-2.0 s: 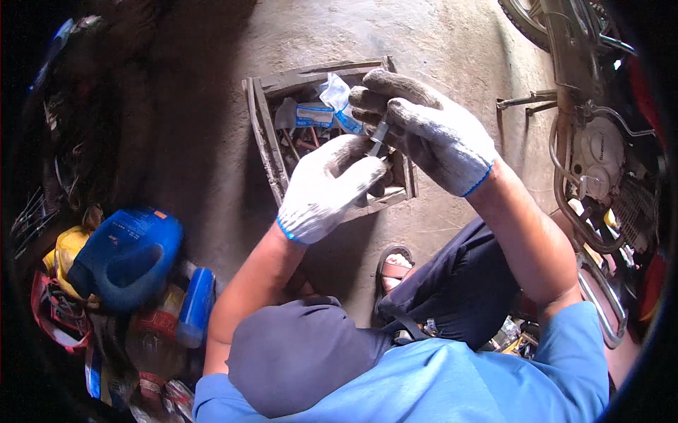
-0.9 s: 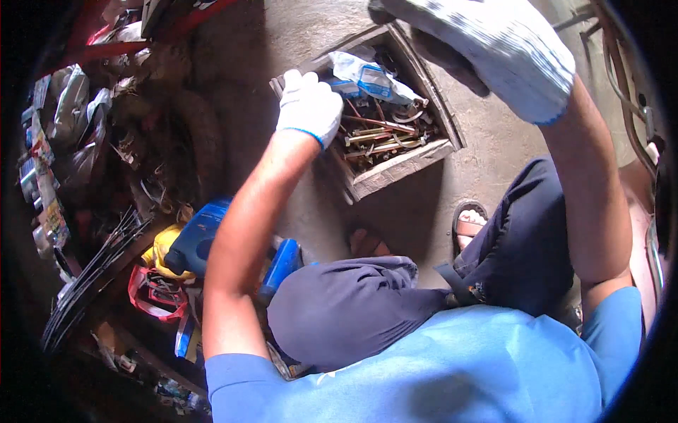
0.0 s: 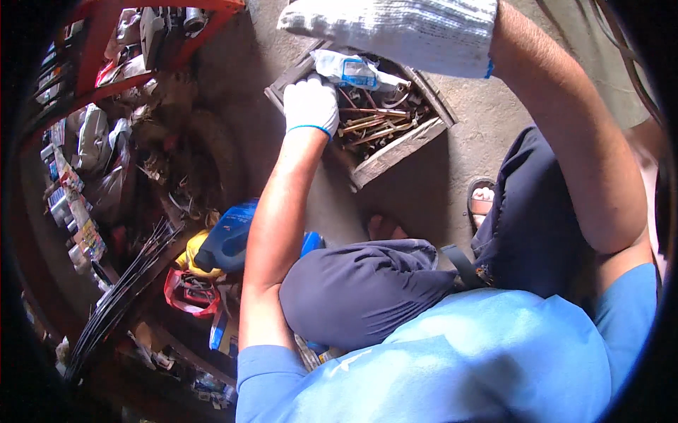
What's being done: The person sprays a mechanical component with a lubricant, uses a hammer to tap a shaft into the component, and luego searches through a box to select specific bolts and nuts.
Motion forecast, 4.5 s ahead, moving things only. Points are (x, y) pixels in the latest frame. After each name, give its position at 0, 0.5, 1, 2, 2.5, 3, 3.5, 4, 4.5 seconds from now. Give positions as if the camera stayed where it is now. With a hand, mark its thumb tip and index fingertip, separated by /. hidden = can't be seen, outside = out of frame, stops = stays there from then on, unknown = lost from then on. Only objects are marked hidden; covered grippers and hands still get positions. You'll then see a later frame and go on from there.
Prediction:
silver bolt with nut: hidden hidden (337, 55) (359, 54) (358, 64) (356, 63) (360, 60) (360, 65) (384, 29)
gray steel bolt: hidden hidden hidden (318, 71) (345, 70) (346, 70) (349, 64) (351, 71) (314, 112)
left hand: (327, 93)/(324, 94) (329, 89)/(327, 81) (344, 88)/(346, 77) (311, 64)/(312, 45) (326, 54)/(330, 36) (328, 55)/(331, 35) (338, 62)/(331, 34) (341, 64)/(334, 35) (304, 97)/(297, 95)
right hand: (304, 27)/(322, 31) (296, 84)/(309, 72) (343, 68)/(333, 48) (344, 43)/(339, 45) (345, 52)/(344, 49) (341, 54)/(339, 48) (348, 57)/(341, 47) (352, 68)/(342, 47) (338, 8)/(339, 27)

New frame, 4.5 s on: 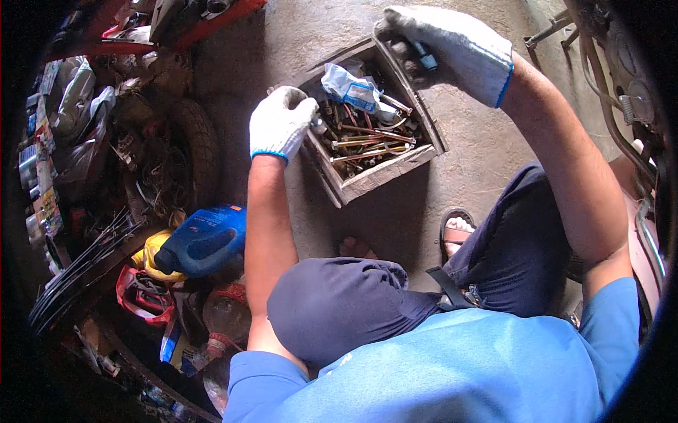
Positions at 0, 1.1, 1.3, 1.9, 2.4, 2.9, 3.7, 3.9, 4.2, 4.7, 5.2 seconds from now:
wooden box of bolts: (362, 122) (362, 123) (351, 137) hidden hidden hidden hidden hidden hidden hidden hidden
left hand: (311, 103)/(302, 100) (336, 142)/(336, 161) (328, 166)/(321, 183) outside unknown
right hand: (392, 22)/(378, 40) (409, 94)/(419, 98) (401, 106)/(412, 97) unknown

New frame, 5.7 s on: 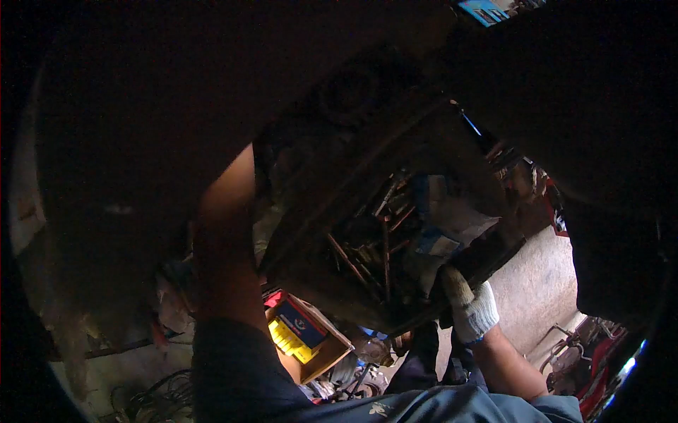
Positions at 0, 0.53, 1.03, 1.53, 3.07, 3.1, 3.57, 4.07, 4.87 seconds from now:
wooden box of bolts: (394, 224) (401, 217) (414, 226) (399, 219) (407, 217) (400, 223) (358, 255) (300, 153) hidden
clear plastic parts bags: hidden hidden (351, 228) (372, 333) (372, 333) (372, 333) (372, 333) hidden hidden
left hand: (283, 64)/(284, 57) (269, 74)/(265, 66) (316, 232)/(308, 179) (331, 107)/(317, 82) (275, 298)/(267, 278) (290, 316)/(278, 298) (395, 365)/(317, 320) (274, 200)/(223, 168) (322, 122)/(305, 99)
right hand: (471, 270)/(444, 263) (444, 279)/(442, 272) (445, 266)/(438, 260) (452, 261)/(443, 257) (455, 272)/(450, 262) (452, 274)/(447, 263) (439, 277)/(427, 281) (341, 120)/(326, 128) (367, 151)/(362, 136)

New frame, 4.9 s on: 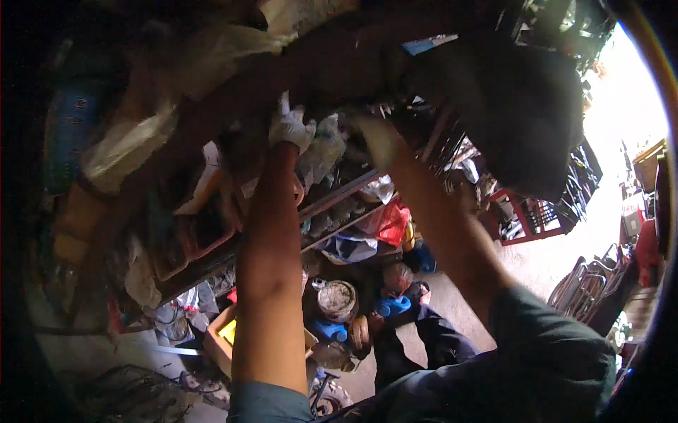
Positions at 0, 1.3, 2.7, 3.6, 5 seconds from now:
silver bolt with nut: hidden (576, 303) hidden hidden (641, 187)
left hand: (341, 101)/(330, 84) (446, 296)/(436, 300) (605, 169)/(600, 167) (610, 160)/(605, 160) (627, 134)/(627, 135)
right hand: (379, 114)/(374, 107) (579, 304)/(576, 308) unknown

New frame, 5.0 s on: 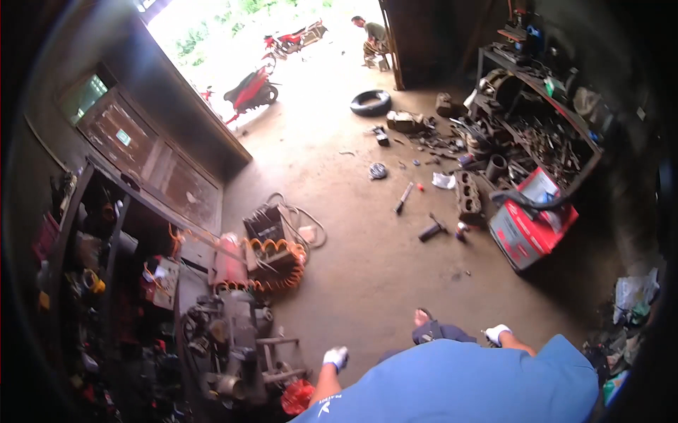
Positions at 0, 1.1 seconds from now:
silver bolt with nut: (484, 332) (413, 224)
left hand: (348, 347)/(351, 352) (317, 158)/(317, 163)
right hand: (489, 329)/(494, 335) (407, 219)/(406, 227)

